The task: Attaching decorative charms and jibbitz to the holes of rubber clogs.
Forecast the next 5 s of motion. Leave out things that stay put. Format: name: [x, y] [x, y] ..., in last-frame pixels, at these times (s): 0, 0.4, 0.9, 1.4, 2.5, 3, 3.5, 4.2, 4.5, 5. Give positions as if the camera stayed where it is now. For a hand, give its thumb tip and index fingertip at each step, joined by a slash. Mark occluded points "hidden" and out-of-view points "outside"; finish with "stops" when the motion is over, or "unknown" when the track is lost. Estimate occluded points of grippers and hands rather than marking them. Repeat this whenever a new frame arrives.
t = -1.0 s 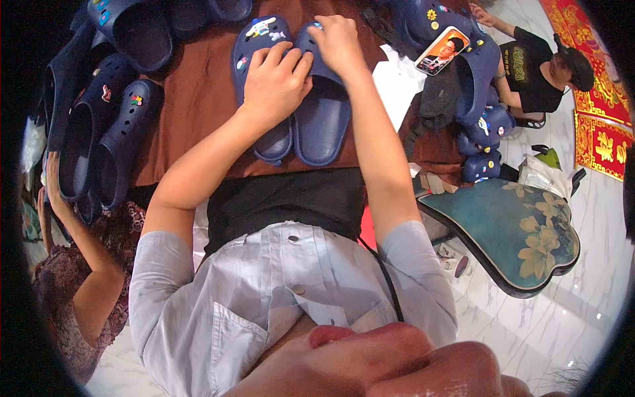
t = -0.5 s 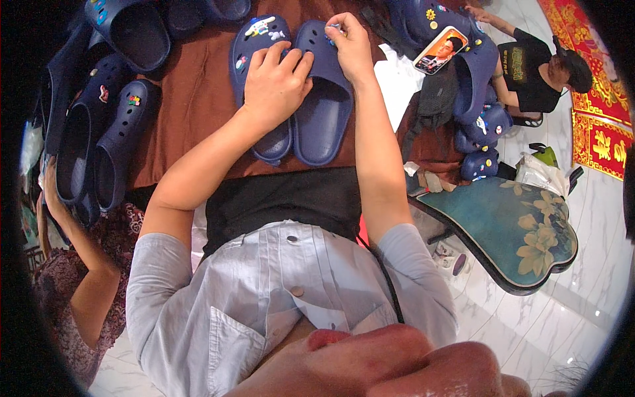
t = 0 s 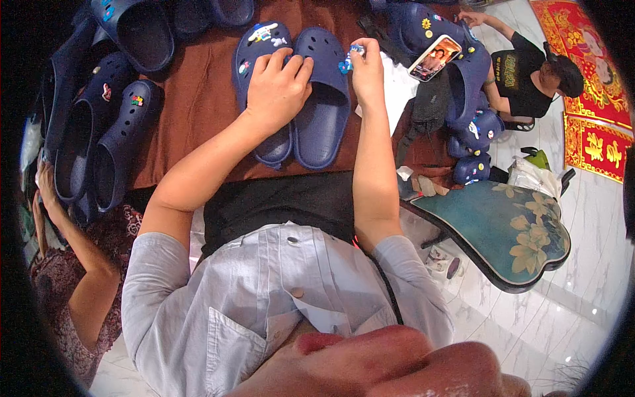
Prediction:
blue and white charm bunch: [350, 59] [353, 69] [350, 65] [356, 77] [363, 88] stops
large white cartoon puppy charm: [263, 33] [263, 33] [263, 33] [263, 33] [263, 25] [261, 24] [257, 25] [356, 52] [354, 79] [354, 79]
left hand: [303, 85]/[312, 61] [305, 85]/[313, 60] [305, 81]/[311, 59] [303, 81]/[311, 60] [264, 33]/[253, 20] [266, 31]/[252, 19] [265, 28]/[248, 16] [360, 58]/[352, 50] [352, 52]/[359, 42] [249, 41]/[220, 49]
right hand: [354, 53]/[355, 47] [337, 59]/[350, 66] [334, 61]/[349, 61] [359, 63]/[357, 67] [289, 103]/[317, 67] [275, 88]/[309, 61] stops

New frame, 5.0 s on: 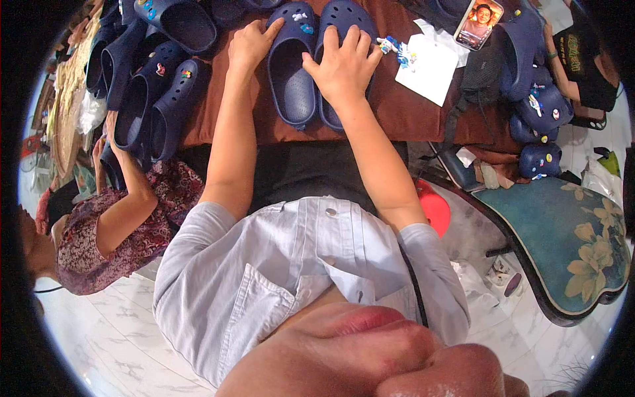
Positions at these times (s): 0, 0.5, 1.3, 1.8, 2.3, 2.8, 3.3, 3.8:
left hand: [285, 22]/[263, 32] [277, 30]/[267, 42] [276, 37]/[268, 40] [277, 36]/[270, 36] [277, 37]/[272, 38] [276, 36]/[269, 38] [272, 35]/[266, 36] [268, 30]/[269, 34]

